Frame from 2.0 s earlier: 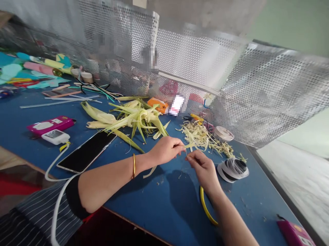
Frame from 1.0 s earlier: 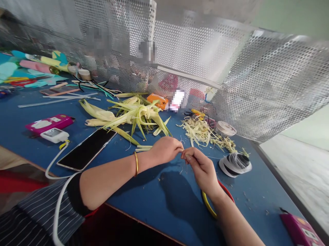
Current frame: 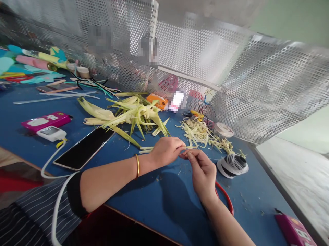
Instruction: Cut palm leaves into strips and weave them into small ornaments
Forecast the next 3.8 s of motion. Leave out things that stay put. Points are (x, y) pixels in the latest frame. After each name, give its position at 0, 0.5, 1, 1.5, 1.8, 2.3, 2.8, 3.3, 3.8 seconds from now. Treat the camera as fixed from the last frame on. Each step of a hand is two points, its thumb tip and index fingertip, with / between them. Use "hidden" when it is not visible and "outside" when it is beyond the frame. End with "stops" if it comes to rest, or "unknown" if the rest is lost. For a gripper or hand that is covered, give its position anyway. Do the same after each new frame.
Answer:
bundle of pale green leaf strips: (147, 149) (197, 156) (144, 154) (144, 152) (145, 150) (186, 168) (155, 166) (151, 173) (138, 160)
thin white thread: (187, 154) (184, 153) (182, 152) (183, 153) (186, 153) (184, 158) (182, 150) (184, 151) (177, 157)
left hand: (183, 147)/(183, 152) (188, 153)/(189, 159) (181, 149)/(182, 155) (179, 153)/(178, 158) (180, 155)/(179, 160) (181, 164)/(180, 170) (182, 143)/(181, 148) (179, 150)/(182, 155) (173, 159)/(170, 161)
right hand: (189, 153)/(185, 157) (191, 149)/(190, 155) (187, 153)/(183, 158) (186, 152)/(186, 159) (188, 151)/(187, 156) (189, 155)/(188, 161) (182, 153)/(181, 159) (187, 151)/(186, 157) (180, 160)/(177, 164)

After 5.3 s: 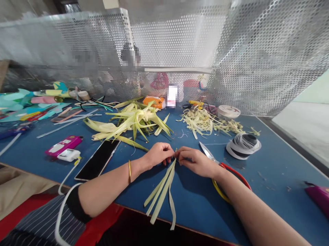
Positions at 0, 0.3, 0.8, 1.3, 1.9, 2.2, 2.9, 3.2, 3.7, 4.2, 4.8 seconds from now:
left hand: (175, 153)/(173, 156) (175, 152)/(172, 155) (183, 155)/(178, 159) (180, 156)/(179, 155) (180, 159)/(180, 158) (183, 157)/(179, 158) (181, 154)/(177, 155) (181, 156)/(177, 154) (182, 158)/(177, 156) (173, 154)/(176, 156) (176, 152)/(177, 155)
right hand: (182, 161)/(181, 168) (181, 160)/(181, 166) (181, 158)/(182, 163) (185, 155)/(184, 159) (182, 151)/(182, 157) (183, 145)/(181, 146) (181, 155)/(183, 158) (181, 160)/(183, 163) (181, 155)/(177, 151) (181, 154)/(177, 152) (181, 155)/(177, 155)

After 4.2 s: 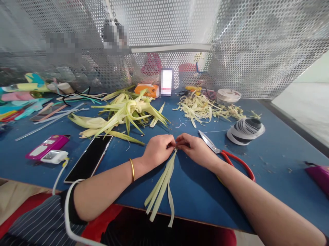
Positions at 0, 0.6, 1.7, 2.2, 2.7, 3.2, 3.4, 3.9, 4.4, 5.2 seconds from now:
bundle of pale green leaf strips: (165, 180) (163, 178) (162, 172) (163, 178) (163, 178) (162, 179) (162, 180) (163, 177) stops
left hand: (171, 146)/(174, 148) (173, 144)/(175, 147) (168, 140)/(166, 143) (176, 138)/(172, 141) (174, 141)/(170, 143) (178, 145)/(174, 146) (179, 148)/(176, 149) (179, 146)/(174, 146) (178, 144)/(173, 145) (176, 146)/(175, 146)
right hand: (179, 146)/(175, 144) (179, 146)/(175, 147) (178, 148)/(181, 153) (177, 145)/(180, 150) (177, 147)/(181, 152) (176, 143)/(180, 148) (175, 143)/(179, 148) (178, 146)/(176, 146) (178, 145)/(179, 149) (179, 145)/(173, 142)

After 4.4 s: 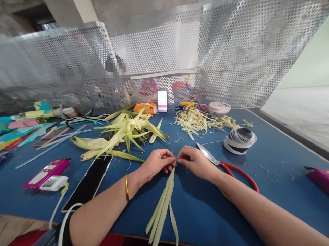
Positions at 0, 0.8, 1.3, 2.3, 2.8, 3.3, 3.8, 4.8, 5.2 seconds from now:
bundle of pale green leaf strips: (166, 197) (166, 196) (166, 194) (167, 193) (165, 189) (164, 193) (164, 194) (172, 176) (165, 178)
thin white thread: (176, 160) (176, 160) (175, 158) (178, 158) (175, 158) (174, 160) (173, 160) (182, 149) (185, 144)
left hand: (178, 158)/(174, 160) (176, 161)/(175, 161) (168, 158)/(172, 161) (175, 154)/(173, 158) (165, 154)/(167, 157) (173, 152)/(172, 157) (171, 159)/(172, 161) (180, 139)/(181, 148) (187, 143)/(184, 152)
right hand: (179, 160)/(180, 163) (179, 159)/(174, 157) (181, 160)/(174, 159) (181, 159)/(181, 162) (179, 163)/(183, 168) (176, 161)/(180, 165) (176, 165)/(180, 170) (187, 145)/(187, 148) (191, 142)/(192, 145)

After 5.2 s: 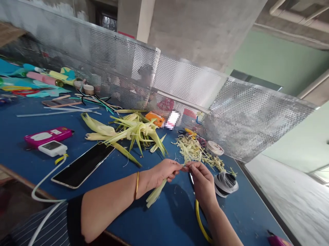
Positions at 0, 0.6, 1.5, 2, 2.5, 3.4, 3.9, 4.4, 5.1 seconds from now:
bundle of pale green leaf strips: (158, 189) (162, 188) (158, 177) (158, 177) (159, 178) (161, 182) (162, 182) (169, 174) (197, 155)
scissors with red and yellow handles: (197, 202) (197, 202) (202, 192) (197, 197) (196, 191) (187, 185) stops
thin white thread: (186, 166) (181, 170) (201, 175) (201, 175) (201, 175) (201, 175) (184, 158) (207, 177) hidden
left hand: (190, 165)/(182, 172) (188, 164)/(179, 166) (181, 156)/(177, 158) (179, 156)/(177, 158) (178, 156)/(176, 160) (181, 156)/(174, 157) (177, 151)/(176, 158) (169, 148)/(171, 148) (182, 155)/(184, 168)
right hand: (192, 166)/(191, 169) (181, 173)/(181, 177) (199, 206)/(197, 189) (212, 205)/(183, 195) (206, 190)/(180, 186) (191, 191)/(190, 186) (184, 158)/(183, 162) (176, 167)/(172, 157) (191, 157)/(189, 165)

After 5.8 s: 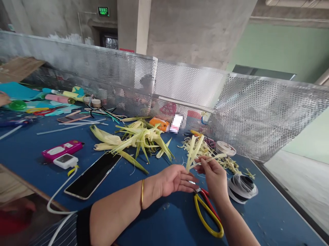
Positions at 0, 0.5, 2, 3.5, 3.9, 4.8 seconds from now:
bundle of pale green leaf strips: (194, 153) (175, 170) (194, 166) (193, 169) (193, 168) (193, 175)
left hand: (192, 172)/(196, 178) (182, 156)/(185, 161) (191, 161)/(192, 164) (198, 166)/(200, 182) (195, 166)/(198, 176) (199, 181)/(201, 189)
right hand: (201, 158)/(199, 159) (177, 185)/(171, 186) (200, 163)/(198, 167) (195, 162)/(197, 168) (198, 161)/(201, 170) (195, 163)/(196, 168)

